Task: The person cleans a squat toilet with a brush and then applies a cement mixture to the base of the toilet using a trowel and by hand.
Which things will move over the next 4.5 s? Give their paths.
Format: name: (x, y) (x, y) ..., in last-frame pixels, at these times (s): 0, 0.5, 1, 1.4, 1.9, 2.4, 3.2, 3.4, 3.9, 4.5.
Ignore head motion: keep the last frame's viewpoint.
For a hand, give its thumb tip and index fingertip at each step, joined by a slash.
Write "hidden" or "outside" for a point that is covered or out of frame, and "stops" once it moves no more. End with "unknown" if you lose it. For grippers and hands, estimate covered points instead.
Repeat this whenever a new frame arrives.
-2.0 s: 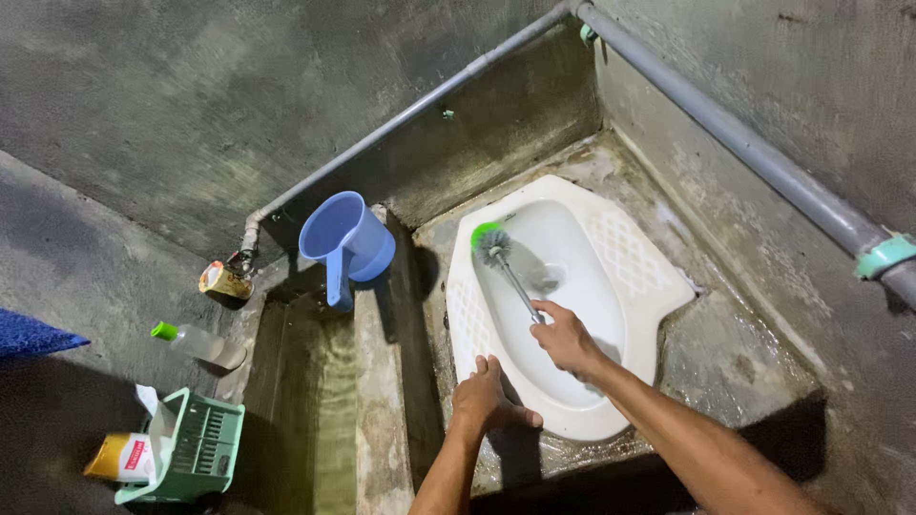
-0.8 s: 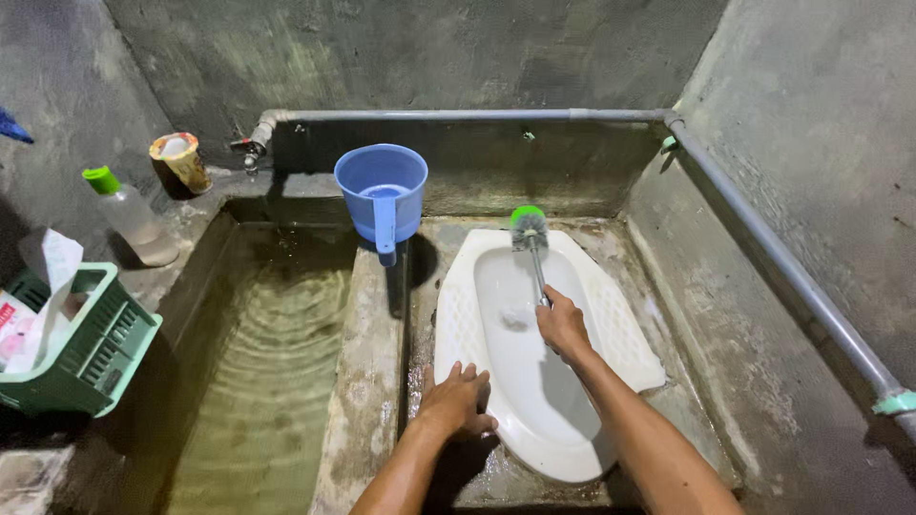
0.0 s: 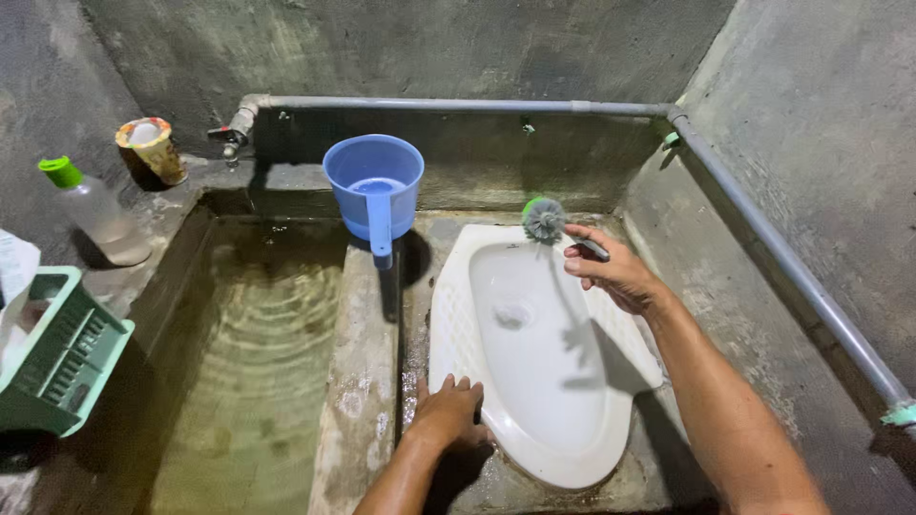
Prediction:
green and grey toilet brush: (560, 232) (522, 238) (498, 230) (510, 227) (591, 218) (607, 227) (602, 228) (605, 228) (613, 228) (617, 228)
right hand: (572, 267)/(568, 231) (482, 267)/(486, 266) (459, 244)/(457, 258) (476, 239)/(471, 249) (646, 212)/(640, 213) (686, 223)/(684, 227) (682, 228)/(677, 232) (674, 222)/(672, 227) (685, 227)/(681, 233) (684, 226)/(684, 231)

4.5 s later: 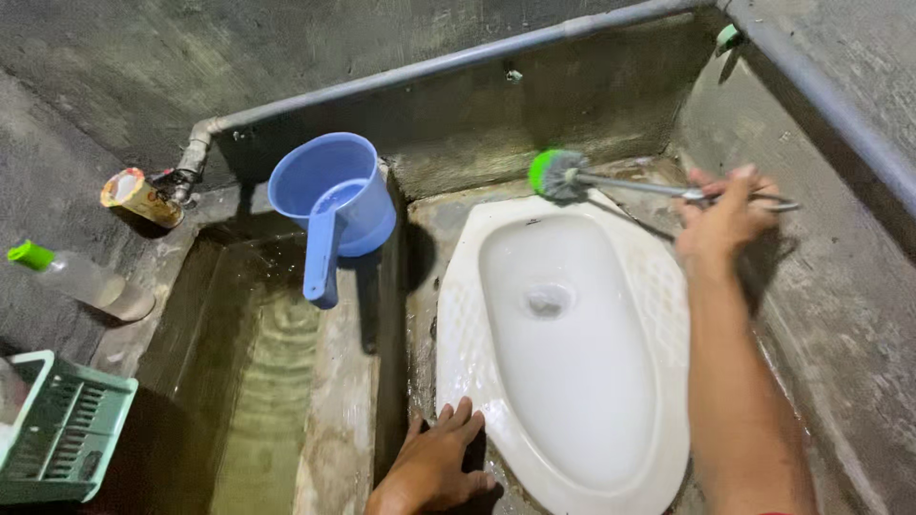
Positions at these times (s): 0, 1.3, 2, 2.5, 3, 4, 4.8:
green and grey toilet brush: (634, 186) (563, 188) (597, 189) (605, 201) (611, 200) (492, 239) (525, 235)
right hand: (730, 167)/(733, 174) (656, 164)/(652, 168) (693, 173)/(690, 170) (690, 187)/(686, 189) (718, 193)/(713, 200) (486, 288)/(486, 289) (527, 282)/(525, 284)

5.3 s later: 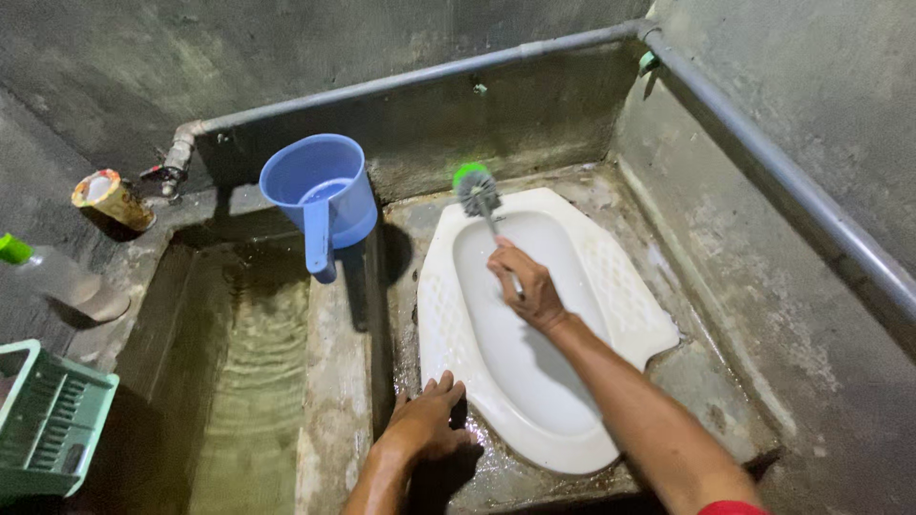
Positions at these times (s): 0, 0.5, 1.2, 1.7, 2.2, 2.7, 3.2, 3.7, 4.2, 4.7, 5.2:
green and grey toilet brush: (491, 223) (516, 212) (566, 212) (544, 214) (476, 244) (563, 218) (622, 229) (615, 199) (615, 208) (619, 240) (610, 252)
right hand: (500, 266)/(497, 265) (522, 241)/(517, 238) (607, 240)/(595, 229) (565, 260)/(566, 242) (532, 291)/(528, 264) (589, 270)/(589, 249) (656, 295)/(660, 270) (649, 252)/(646, 232) (648, 269)/(643, 243) (652, 317)/(649, 279) (656, 335)/(652, 298)

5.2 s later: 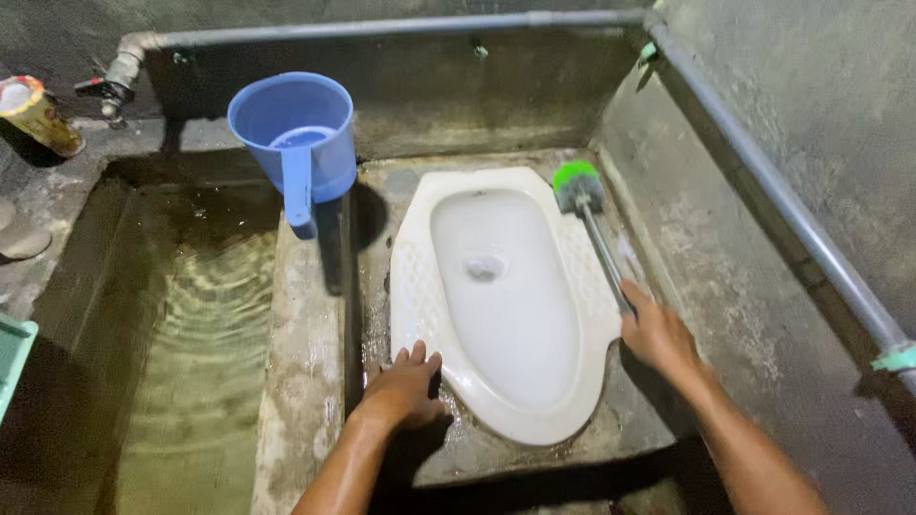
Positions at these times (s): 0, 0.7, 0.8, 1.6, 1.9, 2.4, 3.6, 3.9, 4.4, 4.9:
green and grey toilet brush: (594, 233) (619, 238) (618, 227) (640, 283) (638, 263) (633, 282) (663, 384) (662, 375) (663, 397) (683, 404)
left hand: (444, 414)/(437, 354) (458, 420)/(453, 363) (455, 418)/(452, 363) (450, 425)/(452, 366) (451, 431)/(457, 370) (461, 432)/(469, 378) (475, 467)/(491, 406) (481, 454)/(497, 405) (465, 470)/(487, 403) (522, 459)/(533, 402)
right hand: (628, 317)/(628, 281) (631, 307)/(637, 278) (636, 296)/(636, 265) (682, 372)/(668, 333) (669, 339)/(658, 301) (670, 373)/(657, 333) outside/(731, 454) (754, 493)/(714, 427) (706, 487)/(704, 437) outside/(707, 484)

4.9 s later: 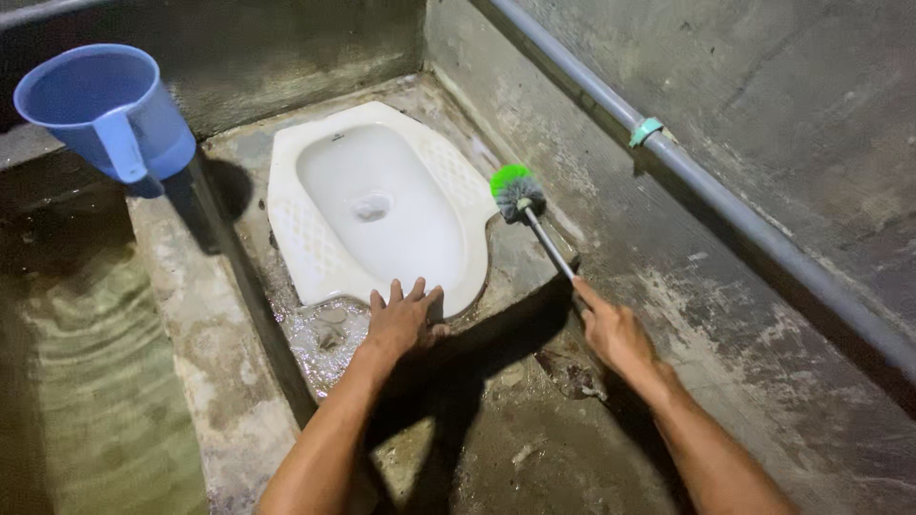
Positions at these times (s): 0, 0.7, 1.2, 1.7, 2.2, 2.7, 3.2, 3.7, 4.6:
green and grey toilet brush: (540, 232) (543, 270) (505, 195) stops
pointed metal trowel: (584, 385) (584, 385) (584, 385) (584, 385) (581, 393) (581, 392) (552, 351) (531, 347) (516, 353)
left hand: (444, 332)/(438, 286) (437, 320)/(442, 292) (407, 334)/(442, 306) (515, 394)/(539, 357) (556, 395)/(548, 383) (548, 401)/(538, 387) (541, 359)/(528, 332) (504, 344)/(500, 329) (433, 352)/(410, 307)
right hand: (589, 318)/(579, 289) (567, 361)/(573, 322) (546, 258)/(534, 228) (576, 338)/(569, 338) (594, 415)/(586, 395) (602, 403)/(611, 402) (568, 413)/(573, 373) (560, 377)/(543, 362) (555, 424)/(535, 388)

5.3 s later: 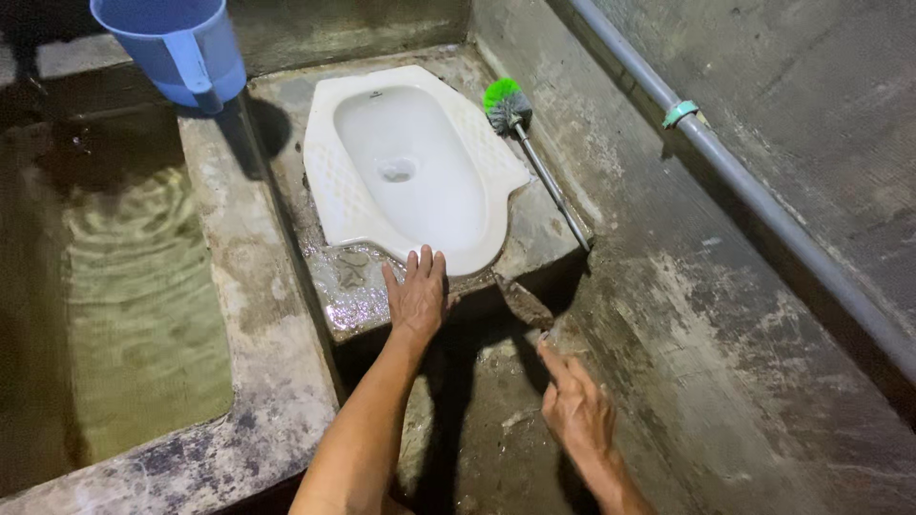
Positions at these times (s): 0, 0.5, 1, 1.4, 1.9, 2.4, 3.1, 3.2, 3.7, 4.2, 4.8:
pointed metal trowel: (531, 312) (524, 316) (531, 312) (523, 319) (515, 327) (512, 325) (519, 322) (524, 317) (530, 305) (542, 263) (539, 244)
right hand: (565, 381)/(545, 347) (562, 382)/(544, 355) (546, 385)/(544, 347) (530, 396)/(540, 353) (524, 398)/(531, 363) (518, 398)/(529, 360) (524, 391)/(534, 355) (526, 389)/(537, 351) (533, 377)/(544, 342) (545, 324)/(554, 296) (535, 298)/(543, 266)

